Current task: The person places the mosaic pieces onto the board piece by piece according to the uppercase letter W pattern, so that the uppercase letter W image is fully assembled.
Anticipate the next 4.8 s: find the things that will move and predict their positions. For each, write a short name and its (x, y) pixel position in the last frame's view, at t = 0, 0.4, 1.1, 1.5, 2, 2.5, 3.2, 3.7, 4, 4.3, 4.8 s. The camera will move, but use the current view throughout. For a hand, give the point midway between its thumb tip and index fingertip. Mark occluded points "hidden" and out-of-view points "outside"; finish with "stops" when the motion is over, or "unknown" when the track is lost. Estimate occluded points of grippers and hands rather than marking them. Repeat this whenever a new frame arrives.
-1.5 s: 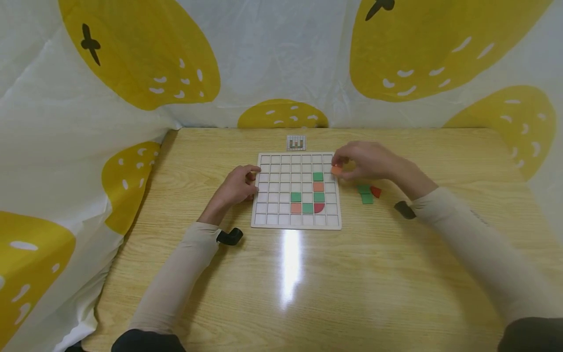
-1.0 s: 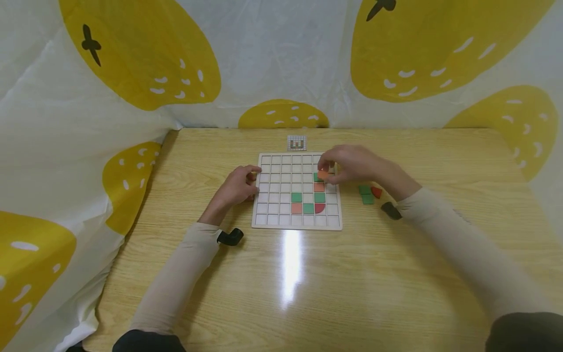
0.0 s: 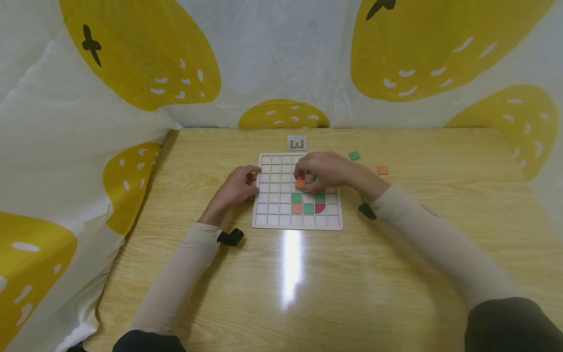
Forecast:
right hand: (306, 185) (302, 187) (307, 187) (322, 183) (346, 181) (367, 177) (386, 172) stops

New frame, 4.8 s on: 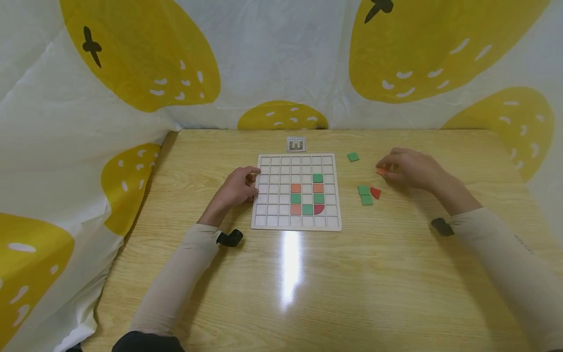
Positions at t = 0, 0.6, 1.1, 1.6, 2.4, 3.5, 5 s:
orange square tile: (382, 171) (382, 171) (383, 171) (383, 172) (383, 172) (377, 168) (323, 170)
right hand: (386, 173) (388, 173) (389, 174) (390, 173) (390, 173) (384, 172) (329, 171)

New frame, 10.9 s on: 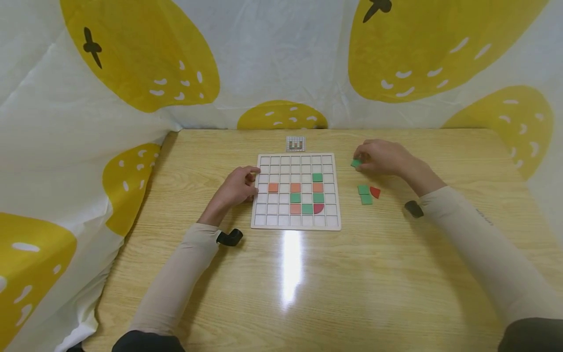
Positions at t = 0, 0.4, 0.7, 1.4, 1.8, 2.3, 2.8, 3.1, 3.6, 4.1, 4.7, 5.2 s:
green square tile: (356, 163) (357, 165) (357, 165) (354, 167) (356, 178) (357, 180) (355, 179) (355, 177) (352, 175) (342, 176) (326, 177) (314, 182)
right hand: (364, 166) (365, 167) (366, 168) (363, 168) (363, 173) (364, 182) (362, 182) (362, 180) (359, 178) (349, 178) (333, 180) (320, 185)

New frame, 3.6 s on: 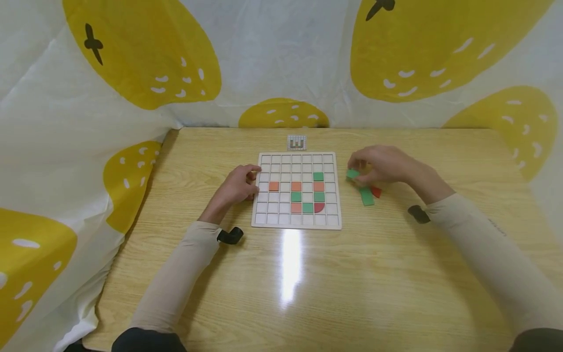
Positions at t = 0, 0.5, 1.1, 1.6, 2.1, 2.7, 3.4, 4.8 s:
green square tile: (353, 174) (343, 175) (327, 176) (315, 181) (303, 188) (294, 195) (285, 203) (284, 207)
right hand: (360, 177) (350, 177) (333, 179) (321, 184) (309, 190) (299, 197) (291, 205) (295, 203)

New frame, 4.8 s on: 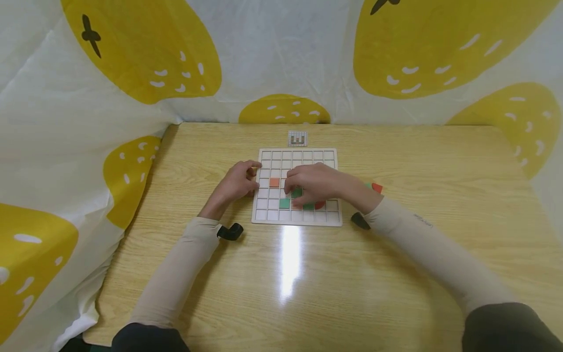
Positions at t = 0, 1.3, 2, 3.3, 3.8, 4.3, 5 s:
red quarter-circle tile: (377, 188) hidden hidden (376, 186) (378, 187) (377, 183) (363, 178)
right hand: (296, 201) (352, 188) (375, 188) (384, 192) (385, 192) (386, 188) (371, 182)

